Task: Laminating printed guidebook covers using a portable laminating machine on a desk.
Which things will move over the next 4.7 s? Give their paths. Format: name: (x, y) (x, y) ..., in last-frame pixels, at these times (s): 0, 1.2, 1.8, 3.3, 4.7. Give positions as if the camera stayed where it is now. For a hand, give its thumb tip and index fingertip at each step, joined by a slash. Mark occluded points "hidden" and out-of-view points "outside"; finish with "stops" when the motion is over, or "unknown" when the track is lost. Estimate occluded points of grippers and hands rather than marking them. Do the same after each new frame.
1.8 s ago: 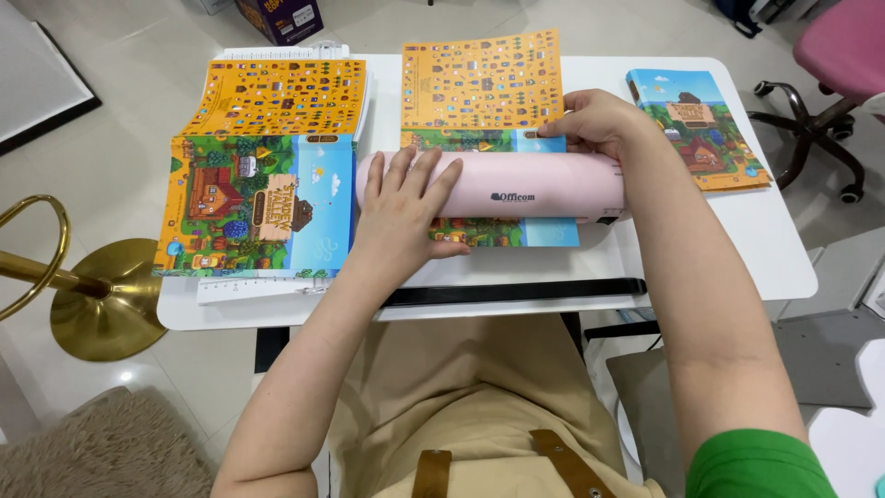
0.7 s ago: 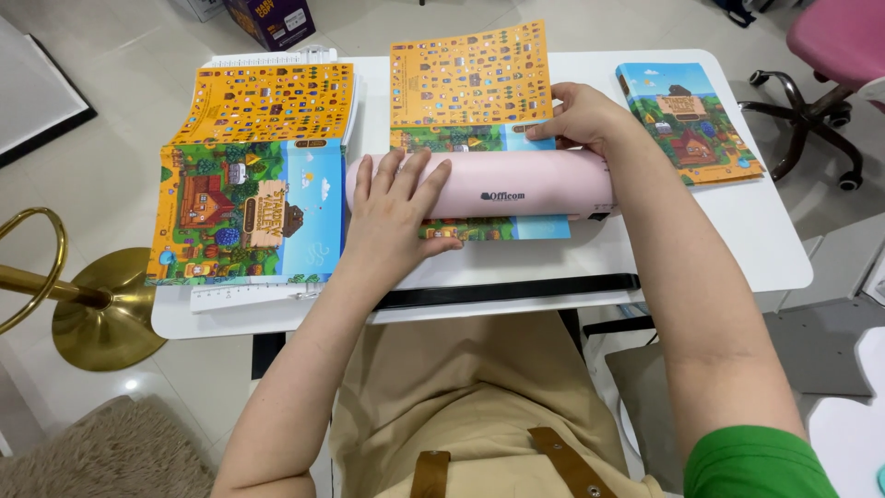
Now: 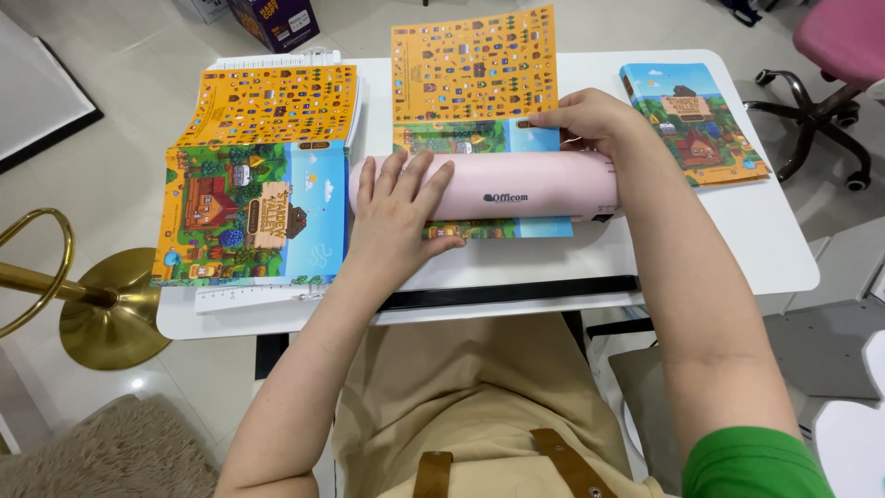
left hand: (460, 243)/(446, 169) (462, 236)/(445, 169) (460, 238)/(452, 166) (396, 135)/(392, 99) (395, 157)/(399, 119)
right hand: (528, 119)/(546, 125) (532, 141)/(531, 124) (539, 141)/(545, 126) (548, 139)/(554, 145) (555, 149)/(556, 160)

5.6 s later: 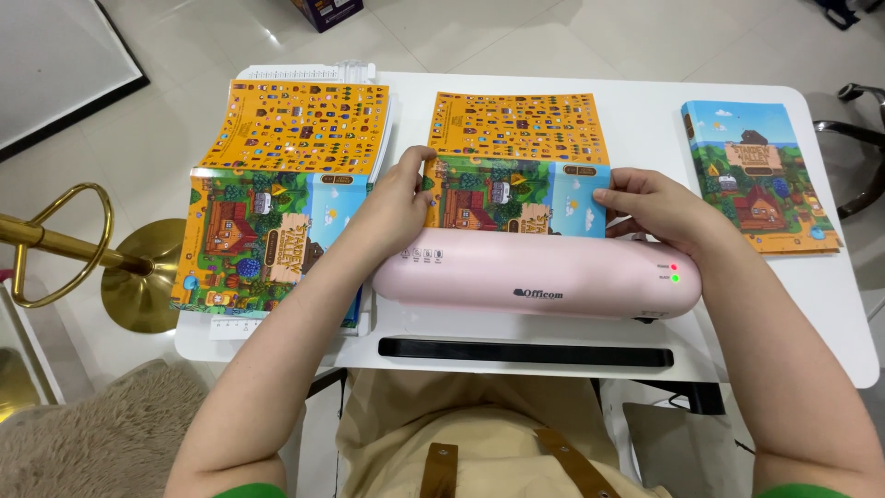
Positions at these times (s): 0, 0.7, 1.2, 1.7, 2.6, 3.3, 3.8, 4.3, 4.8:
printed Stardew Valley guidebook cover: (517, 163) (516, 162) (516, 160) (516, 156) (517, 153) (517, 151) (517, 149) stops
left hand: (422, 193)/(430, 156) (421, 190)/(429, 154) (436, 190)/(429, 150) (430, 194)/(426, 146) (426, 188)/(428, 142) (421, 188)/(438, 146) (421, 186)/(441, 147) stops
right hand: (590, 198)/(587, 209) (595, 195)/(590, 205) (594, 192)/(589, 206) (587, 220)/(589, 220) (590, 206)/(588, 212) (586, 201)/(589, 212) (590, 200)/(594, 211) (588, 196)/(593, 209) (586, 193)/(591, 207)

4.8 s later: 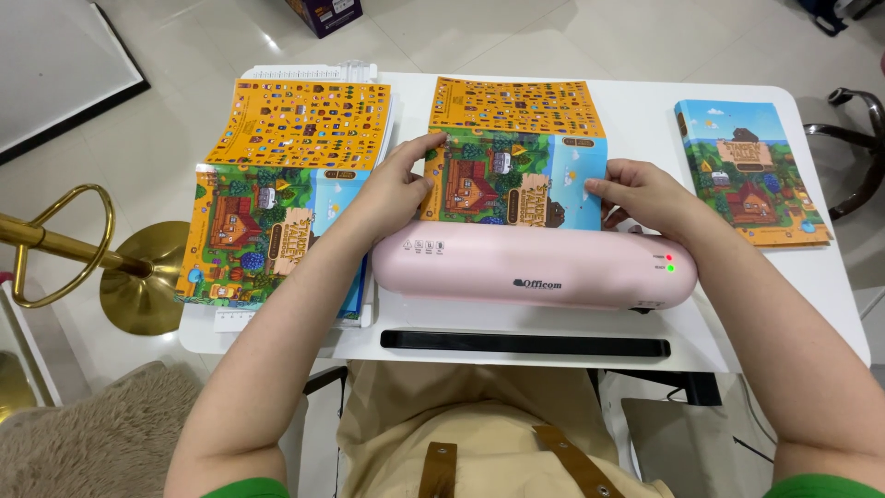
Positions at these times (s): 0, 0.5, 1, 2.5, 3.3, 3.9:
printed Stardew Valley guidebook cover: (517, 138) (516, 136) (520, 127) (279, 201) (286, 187) (292, 186)
left hand: (423, 179)/(443, 137) (420, 178)/(444, 134) (426, 165)/(444, 115) (202, 230)/(197, 192) (222, 193)/(198, 167) (292, 194)/(253, 147)
right hand: (583, 187)/(588, 201) (586, 185)/(589, 196) (594, 164)/(600, 177) (764, 214)/(820, 220) (703, 247)/(746, 206) (729, 229)/(735, 185)

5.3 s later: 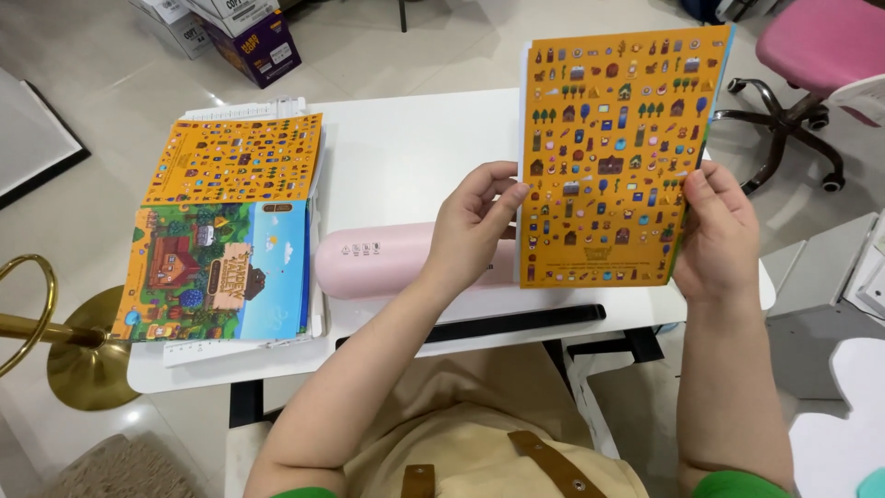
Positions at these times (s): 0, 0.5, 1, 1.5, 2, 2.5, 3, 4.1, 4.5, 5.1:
printed Stardew Valley guidebook cover: (613, 159) (597, 164) (588, 163) (590, 172) (582, 175) (575, 197) (388, 156) (434, 252) (495, 316) (457, 244)
stack of folded guidebook covers: (608, 163) (591, 166) (582, 164) (577, 173) (568, 174) (567, 193) (798, 145) (623, 167) stops
left hand: (518, 188)/(521, 176) (520, 188)/(541, 196) (504, 185)/(511, 210) (498, 195)/(520, 200) (493, 207)/(525, 209) (510, 209)/(513, 208) (326, 190)/(337, 168) (394, 237)/(455, 243) (423, 267)/(452, 258) (329, 254)/(349, 262)
right hand: (693, 176)/(687, 172) (674, 177)/(657, 177) (661, 187)/(650, 183) (668, 184)/(633, 167) (665, 179)/(632, 167) (648, 191)/(616, 183) (884, 182)/(867, 137) (656, 188)/(669, 154) (574, 289)/(580, 242) (742, 321)/(632, 217)

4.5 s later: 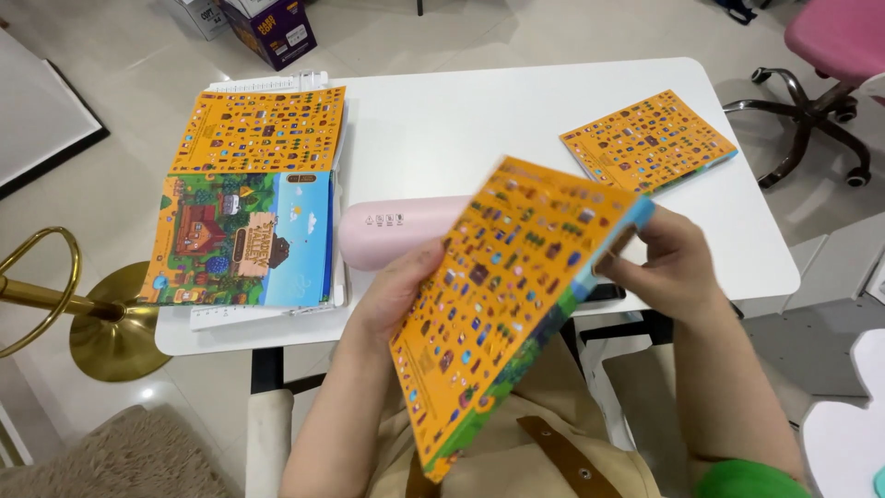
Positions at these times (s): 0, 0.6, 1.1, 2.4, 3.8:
printed Stardew Valley guidebook cover: (512, 297) (478, 221) (531, 208) (505, 295) (482, 332)
left hand: (441, 246)/(470, 238) (348, 230)/(368, 239) (403, 258)/(406, 253) (425, 330)/(418, 301) (428, 371)/(416, 309)
right hand: (592, 272)/(600, 225) (770, 300)/(658, 197) (604, 287)/(603, 240) (583, 340)/(562, 318) (558, 330)/(544, 288)

